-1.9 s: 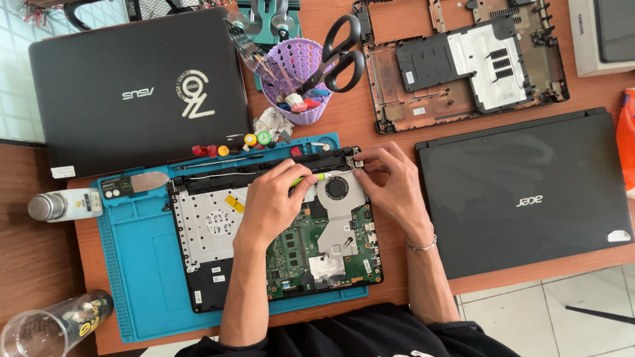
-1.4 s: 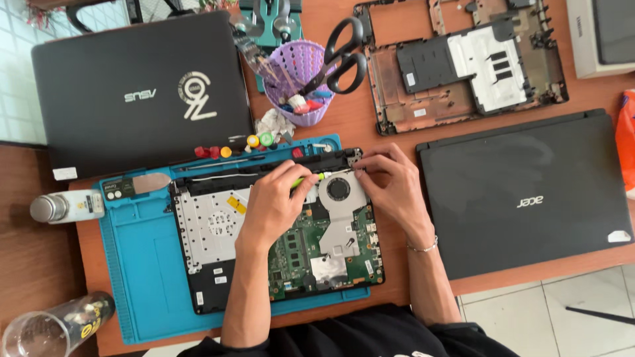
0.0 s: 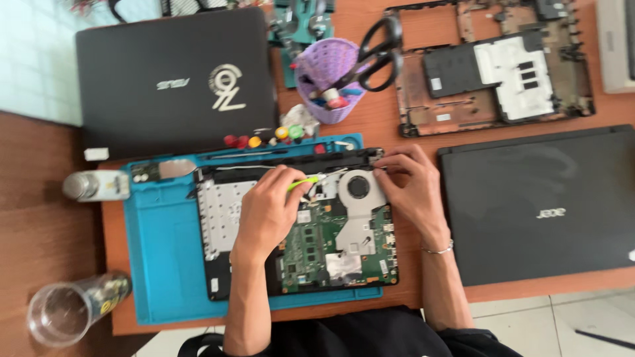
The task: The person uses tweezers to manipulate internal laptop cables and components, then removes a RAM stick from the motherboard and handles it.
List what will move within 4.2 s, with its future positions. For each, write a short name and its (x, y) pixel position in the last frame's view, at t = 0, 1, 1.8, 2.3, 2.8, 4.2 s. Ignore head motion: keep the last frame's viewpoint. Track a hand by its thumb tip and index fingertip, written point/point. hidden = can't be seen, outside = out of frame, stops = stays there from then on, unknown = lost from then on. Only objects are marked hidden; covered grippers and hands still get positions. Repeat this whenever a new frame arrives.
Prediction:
green-handled screwdriver: (310, 180) (174, 237) (181, 240) stops
metal tweezers: hidden hidden (317, 141) (321, 139) (327, 164) (331, 170)
left hand: (309, 183)/(300, 182) (191, 222)/(183, 223) (322, 143)/(317, 139) (323, 139)/(319, 138) (349, 174)/(350, 159) (347, 181)/(352, 163)

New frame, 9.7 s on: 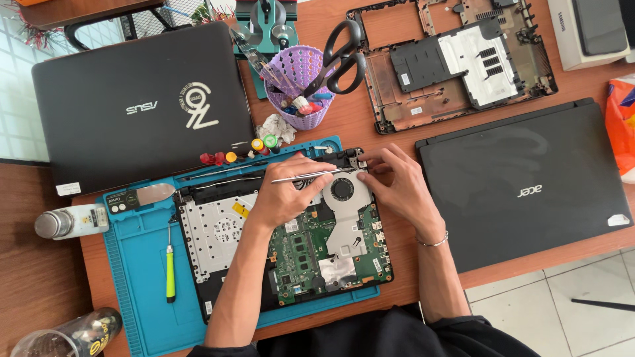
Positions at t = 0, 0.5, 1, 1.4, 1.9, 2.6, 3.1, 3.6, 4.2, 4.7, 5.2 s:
green-handled screwdriver: (170, 263) (170, 263) (170, 263) (170, 263) (170, 263) (170, 263) (170, 263) (170, 263) (170, 263) (170, 269) (153, 264)
metal tweezers: (314, 176) (313, 176) (315, 176) (315, 176) (314, 178) (293, 186) (238, 234) (173, 274) (167, 288) (181, 278) (181, 278)
left hand: (331, 178)/(332, 169) (332, 181)/(332, 169) (332, 181)/(333, 169) (332, 181)/(334, 170) (330, 181)/(332, 170) (311, 190)/(311, 179) (244, 238)/(248, 222) (176, 282)/(169, 266) (172, 298)/(158, 290) (175, 287)/(166, 286) (156, 273)/(148, 272)

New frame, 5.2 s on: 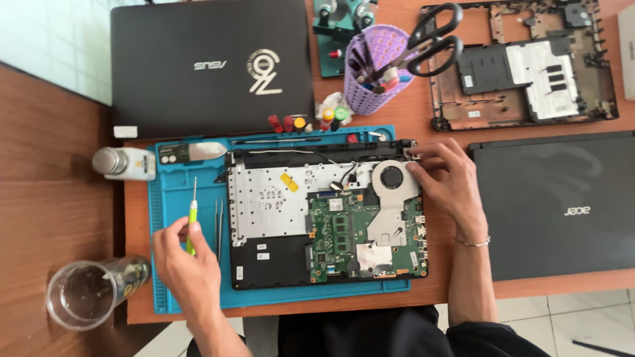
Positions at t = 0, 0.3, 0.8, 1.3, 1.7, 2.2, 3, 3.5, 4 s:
green-handled screwdriver: (192, 216) (239, 206) (374, 154) (386, 147) hidden hidden hidden hidden hidden
left hand: (197, 225)/(189, 222) (236, 210)/(232, 203) (372, 158)/(370, 155) (381, 152)/(383, 152) (408, 156)/(407, 154) (414, 151)/(419, 140) (413, 151)/(414, 147) stops

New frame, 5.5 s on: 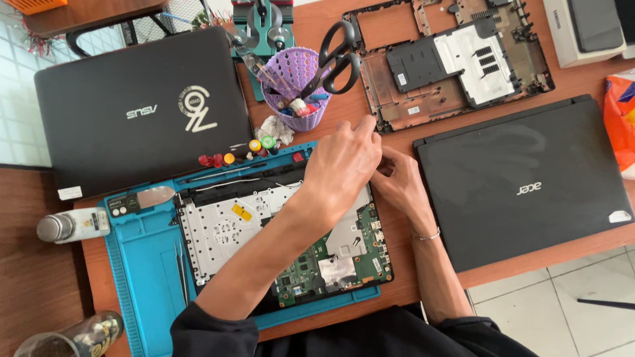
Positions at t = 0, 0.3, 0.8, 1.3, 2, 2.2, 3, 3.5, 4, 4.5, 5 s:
left hand: (357, 153)/(359, 143) (351, 157)/(351, 155) (328, 161)/(329, 157) (337, 164)/(322, 158) (336, 165)/(321, 160) (334, 163)/(322, 158) (331, 164)/(321, 157) (330, 167)/(316, 166) stops
right hand: (367, 166)/(371, 157) (366, 165)/(369, 155) (362, 166)/(362, 151) (363, 166)/(359, 160) (365, 165)/(360, 162) (363, 165)/(362, 151) (363, 164)/(362, 145) stops

